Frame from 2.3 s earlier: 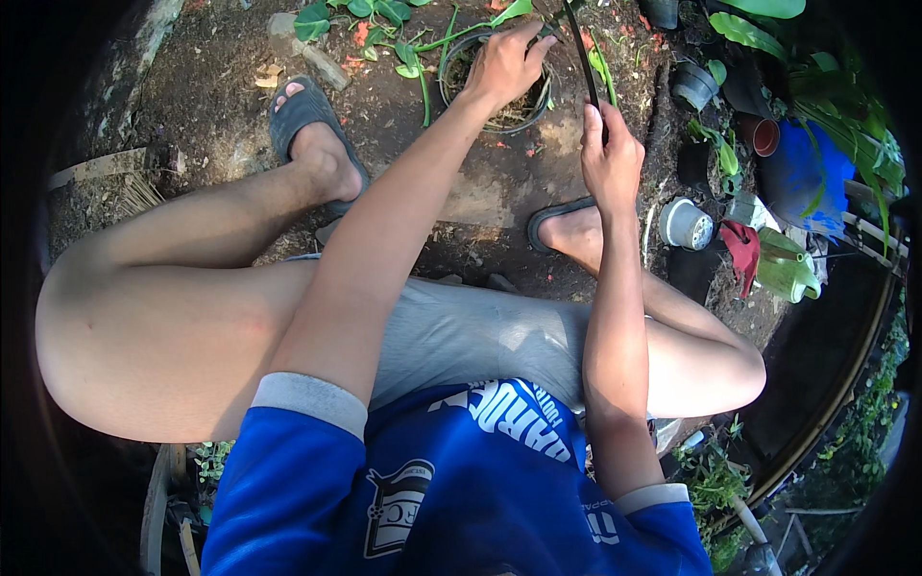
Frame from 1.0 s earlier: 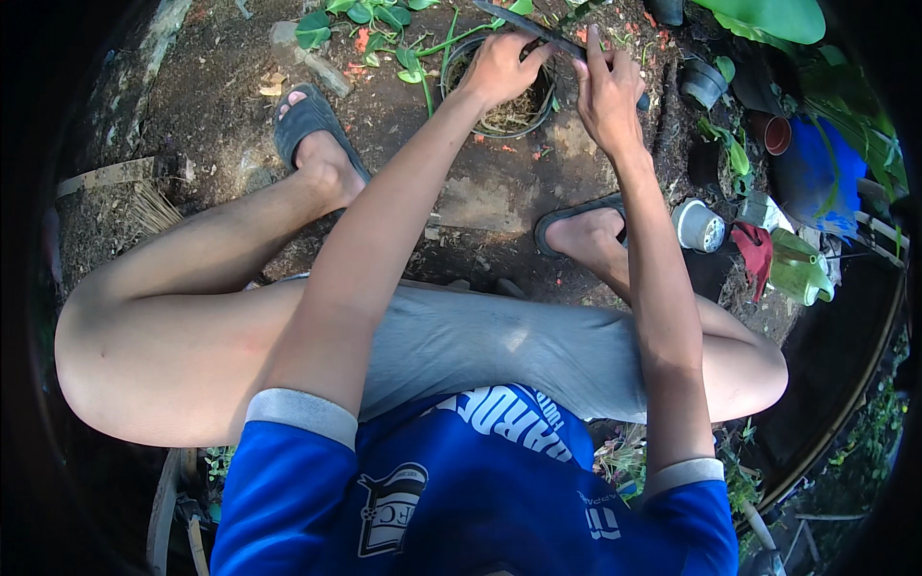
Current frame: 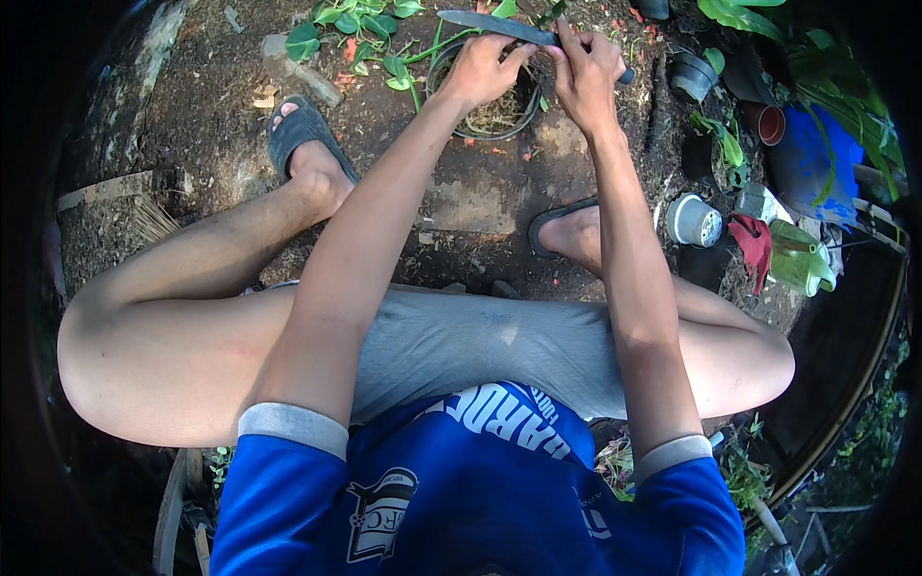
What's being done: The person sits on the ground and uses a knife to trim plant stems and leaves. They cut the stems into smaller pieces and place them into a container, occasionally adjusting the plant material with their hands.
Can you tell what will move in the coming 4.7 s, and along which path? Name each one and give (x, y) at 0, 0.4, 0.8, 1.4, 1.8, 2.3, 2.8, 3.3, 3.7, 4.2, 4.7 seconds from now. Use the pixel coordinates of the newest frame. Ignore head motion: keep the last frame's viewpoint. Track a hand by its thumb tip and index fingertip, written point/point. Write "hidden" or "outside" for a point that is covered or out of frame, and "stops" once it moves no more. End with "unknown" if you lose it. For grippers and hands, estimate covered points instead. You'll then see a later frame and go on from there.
dark-handled knife: (536, 35) (549, 39) (553, 40) (566, 47) (569, 46) (568, 47) (570, 47) (573, 47) (559, 48) (554, 42) (552, 42)
right hand: (549, 50)/(554, 22) (563, 52)/(569, 23) (565, 54)/(574, 25) (581, 66)/(591, 39) (583, 66)/(603, 38) (584, 66)/(605, 42) (580, 68)/(604, 42) (585, 62)/(608, 41) (562, 63)/(584, 40) (563, 57)/(585, 39) (568, 63)/(572, 49)

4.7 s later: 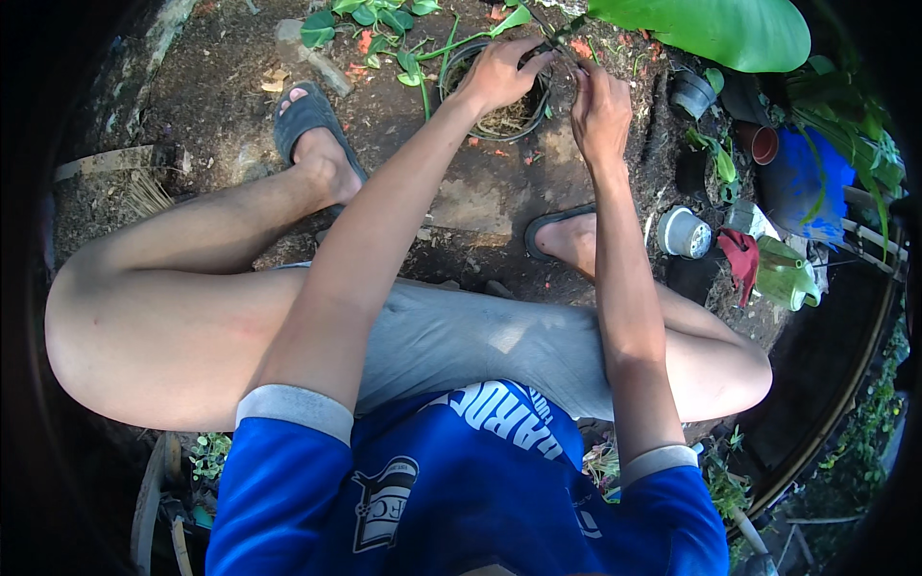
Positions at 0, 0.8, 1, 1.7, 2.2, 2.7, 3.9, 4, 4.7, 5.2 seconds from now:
dark-handled knife: (565, 52) (566, 36) (563, 34) (562, 39) (624, 86) (575, 52) (540, 137) (534, 140) (551, 107) (552, 113)
left hand: (551, 57)/(543, 39) (553, 59)/(543, 41) (550, 58)/(541, 40) (551, 59)/(541, 42) (539, 54)/(526, 37) (525, 53)/(522, 35) (438, 70)/(429, 76) (439, 76)/(427, 86) (514, 77)/(481, 57) (505, 59)/(478, 61)
right hand: (578, 73)/(583, 60) (591, 57)/(589, 50) (587, 55)/(586, 51) (577, 57)/(570, 61) (634, 98)/(606, 112) (539, 38)/(545, 36) (536, 105)/(529, 124) (536, 103)/(524, 120) (532, 97)/(524, 111) (540, 107)/(530, 121)

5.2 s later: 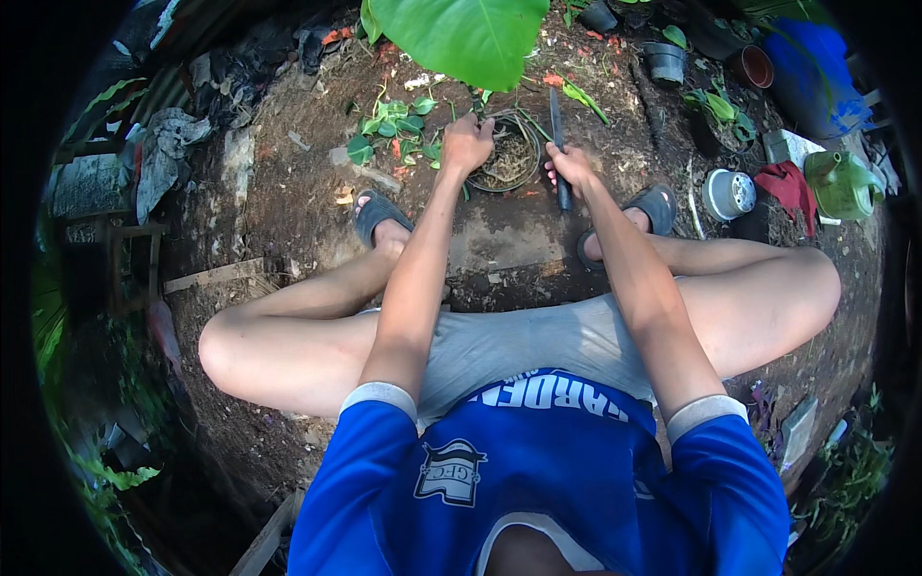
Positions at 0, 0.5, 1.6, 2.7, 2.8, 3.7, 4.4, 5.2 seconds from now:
dark-handled knife: (558, 144) (559, 144) (554, 154) (560, 155) (558, 149) (625, 179) hidden hidden
black pot with large-leaf plant: (503, 153) (487, 138) (523, 71) (515, 63) (521, 65) (550, 70) (652, 131) (658, 127)
left hand: (491, 121)/(477, 131) (477, 100)/(456, 117) (503, 9)/(467, 34) (530, 42)/(492, 23) (532, 37)/(494, 12) (571, 53)/(548, 41) (673, 122)/(654, 106) (111, 394)/(192, 367)
right hand: (545, 144)/(546, 158) (546, 143)/(547, 158) (536, 152)/(538, 145) (548, 158)/(535, 131) (548, 158)/(536, 130) (636, 210)/(628, 183) (635, 252)/(628, 210) (613, 261)/(595, 211)

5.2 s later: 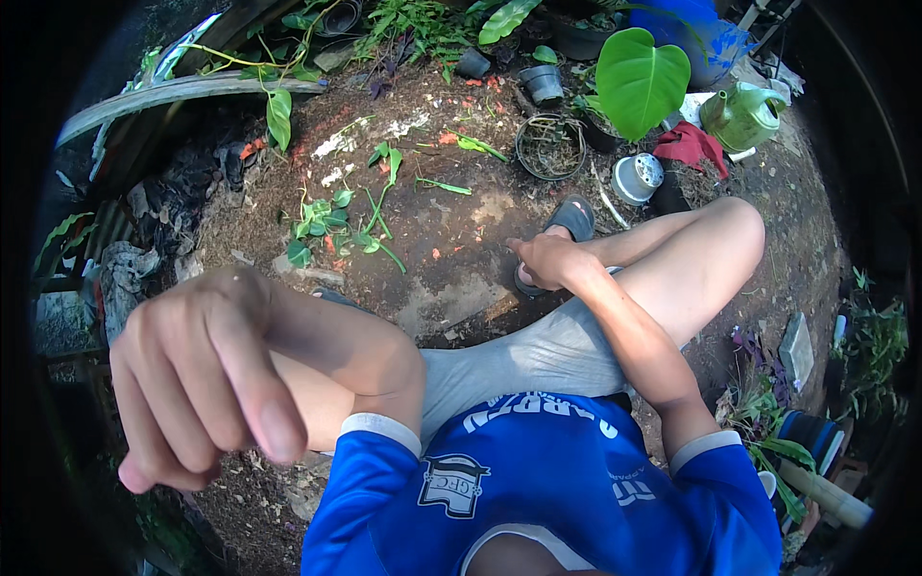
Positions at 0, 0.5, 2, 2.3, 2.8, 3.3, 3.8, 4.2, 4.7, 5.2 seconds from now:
dark-handled knife: hidden (494, 293) (392, 224) (383, 213) (363, 200) (370, 192) (378, 185) (408, 190) (397, 198) (371, 197)
left hand: (147, 472)/(211, 444) outside (354, 206)/(361, 225) (403, 240)/(398, 252) (388, 216)/(374, 221) (380, 216)/(365, 215) (370, 208)/(361, 202) (376, 201)/(368, 203) (390, 218)/(360, 228) (393, 211)/(386, 221)
right hand: (547, 280)/(516, 243) (520, 269)/(494, 242) (432, 218)/(432, 198) (443, 224)/(443, 205) (435, 227)/(429, 208) (432, 241)/(427, 217) (434, 258)/(425, 229) (427, 254)/(424, 228) (434, 263)/(429, 238) (435, 241)/(429, 217)

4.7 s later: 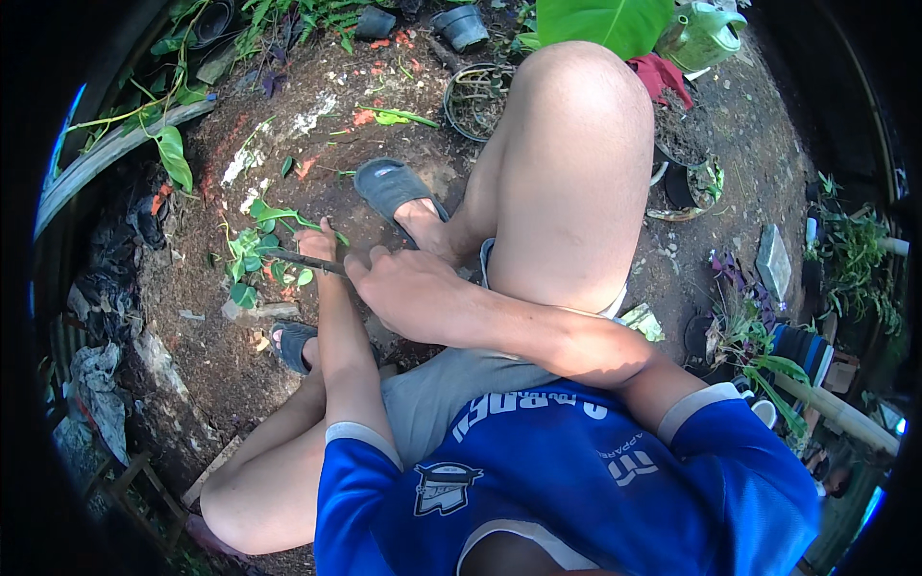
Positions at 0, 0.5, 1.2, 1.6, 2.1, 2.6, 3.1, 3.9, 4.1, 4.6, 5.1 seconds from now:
dark-handled knife: (320, 264) (235, 329) (226, 342) (178, 418) (711, 243) (471, 206) (421, 199) (320, 190) (289, 188) stops
bunch of green stem cuttings: (305, 225) (300, 216) (296, 222) (264, 203) (245, 228) (269, 244) (283, 219) (256, 220) (250, 231) (262, 217) (253, 245)
short green stem cutting: hidden hidden hidden hidden hidden (368, 175) (368, 175) (368, 175) (366, 179) (289, 220) hidden
left hand: (324, 217)/(296, 238) (324, 213)/(320, 225) (314, 216)/(308, 227) (274, 193)/(283, 191) (255, 209)/(270, 213) (283, 229)/(297, 237) (306, 219)/(312, 236) (278, 216)/(282, 215) (267, 230)/(270, 227) (272, 214)/(285, 208) (257, 235)/(269, 236)
right hand: (388, 296)/(373, 267) (381, 278)/(366, 247) (375, 287)/(356, 259) (351, 246)/(334, 208) (704, 181)/(709, 139) (572, 228)/(573, 217) (383, 174)/(384, 165) (377, 162)/(380, 148) (385, 177)/(384, 170) (287, 201)/(286, 197) (296, 161)/(290, 158)

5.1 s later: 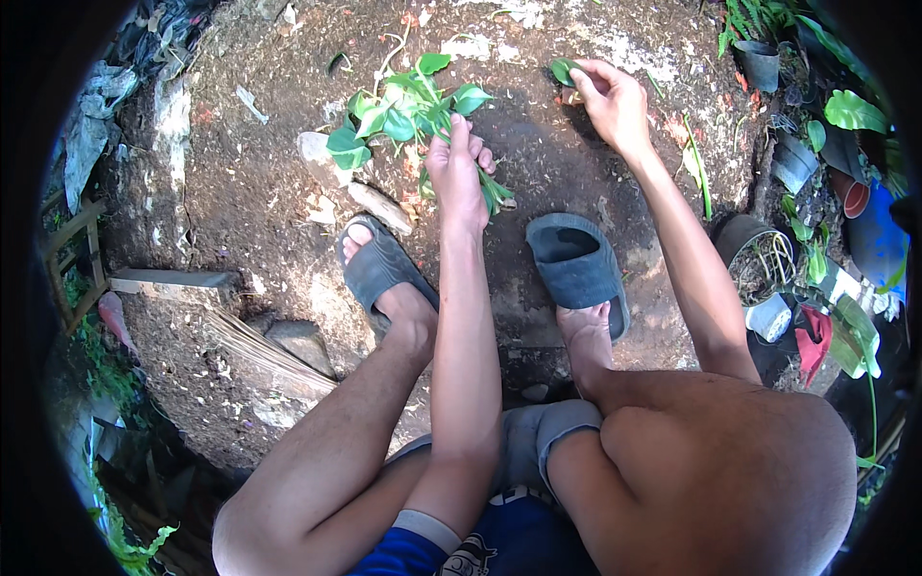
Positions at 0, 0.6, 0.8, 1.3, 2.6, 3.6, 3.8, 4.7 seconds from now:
bunch of green stem cuttings: (454, 144) (205, 302) (210, 400) (211, 391) (406, 122) (412, 114) (407, 117) (445, 120)
small dark green leaf: (563, 72) (479, 74) (485, 76) (485, 76) hidden hidden hidden hidden
left hand: (452, 112)/(465, 128) (107, 406)/(143, 305) outside/(95, 468) outside/(109, 471) (410, 102)/(427, 118) (400, 104)/(427, 97) (390, 103)/(418, 105) (427, 94)/(448, 92)
right hand: (573, 76)/(568, 63) (480, 59)/(485, 58) (484, 41)/(483, 36) (493, 49)/(496, 38) (448, 152)/(454, 140) (455, 120)/(452, 111) (463, 90)/(457, 83) (522, 129)/(521, 110)

